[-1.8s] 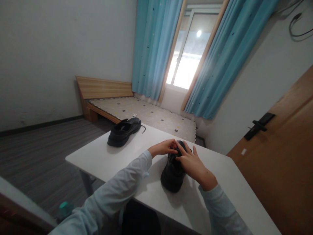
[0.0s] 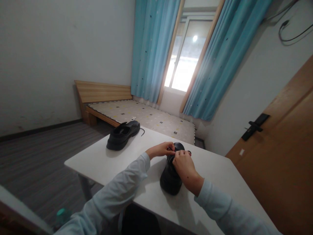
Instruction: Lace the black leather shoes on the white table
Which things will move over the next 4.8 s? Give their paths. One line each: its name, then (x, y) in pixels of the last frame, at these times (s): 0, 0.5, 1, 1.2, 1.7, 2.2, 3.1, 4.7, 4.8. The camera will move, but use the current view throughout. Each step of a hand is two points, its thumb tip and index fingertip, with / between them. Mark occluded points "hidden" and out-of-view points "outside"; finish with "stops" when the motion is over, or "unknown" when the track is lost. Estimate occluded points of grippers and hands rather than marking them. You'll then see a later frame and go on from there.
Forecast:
black leather shoe: (172, 171) (174, 171) (177, 172) (178, 173) (177, 173) stops
black shoelace: (176, 152) (177, 152) (178, 153) (179, 153) (179, 149) (180, 147) (178, 147) (180, 153) (180, 153)
left hand: (179, 155)/(173, 152) (179, 155)/(174, 152) (178, 157)/(174, 154) (178, 157)/(175, 153) (180, 153)/(177, 148) (182, 148)/(179, 146) (177, 140)/(175, 141) (183, 147)/(182, 147) (184, 148)/(184, 147)
right hand: (178, 159)/(177, 157) (181, 159)/(179, 158) (185, 158)/(181, 163) (185, 158)/(182, 160) (179, 148)/(178, 149) (181, 146)/(180, 145) (180, 151)/(178, 152) (171, 159)/(180, 146) (172, 160)/(180, 146)

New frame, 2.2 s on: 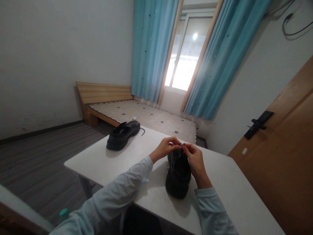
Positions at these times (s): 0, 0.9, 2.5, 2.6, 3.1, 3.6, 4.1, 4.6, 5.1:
black shoelace: (181, 147) (178, 147) (181, 153) (181, 153) (184, 160) (184, 155) (174, 139) (176, 144) (179, 146)
left hand: (182, 148)/(180, 146) (177, 139)/(176, 141) (183, 147)/(183, 147) (185, 148)/(185, 147) (187, 162)/(187, 162) (186, 148)/(186, 148) (171, 120)/(170, 119) (169, 131)/(168, 130) (171, 135)/(168, 134)
right hand: (182, 146)/(181, 145) (181, 151)/(179, 152) (172, 160)/(181, 145) (173, 160)/(181, 146) (173, 160)/(182, 146) (172, 159)/(180, 146) (173, 159)/(179, 146) (180, 152)/(179, 152) (189, 147)/(186, 146)

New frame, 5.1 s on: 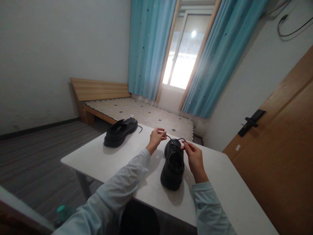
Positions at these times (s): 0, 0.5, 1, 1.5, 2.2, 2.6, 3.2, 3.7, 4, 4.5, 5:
black shoelace: (175, 142) (176, 141) (179, 142) (181, 142) (180, 141) (181, 142) (178, 144) (177, 146) (175, 148) stops
left hand: (167, 132)/(165, 131) (172, 131)/(168, 128) (177, 140)/(176, 138) (182, 148)/(180, 149) (180, 147)/(181, 147) (181, 149)/(178, 147) (175, 134)/(173, 139) (172, 130)/(170, 136) (170, 130)/(166, 135) (171, 135)/(165, 138) (173, 137)/(167, 141)
right hand: (184, 143)/(181, 142) (177, 147)/(173, 148) (180, 144)/(178, 145) (182, 144)/(180, 144) (182, 144)/(181, 142) (186, 143)/(185, 144) (191, 142)/(189, 144) (191, 142)/(191, 146) (191, 143)/(192, 146) (187, 146)/(189, 149) (187, 146)/(188, 149)

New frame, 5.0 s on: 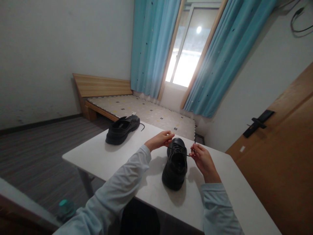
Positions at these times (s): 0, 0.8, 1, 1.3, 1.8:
left hand: (177, 135)/(171, 138) (178, 150)/(176, 148) (179, 149)/(177, 148) (179, 149)/(177, 148) (171, 151)/(175, 148)
right hand: (192, 144)/(193, 148) (182, 157)/(186, 156) (184, 155)/(188, 157) (185, 154)/(187, 162) (186, 153)/(179, 149)

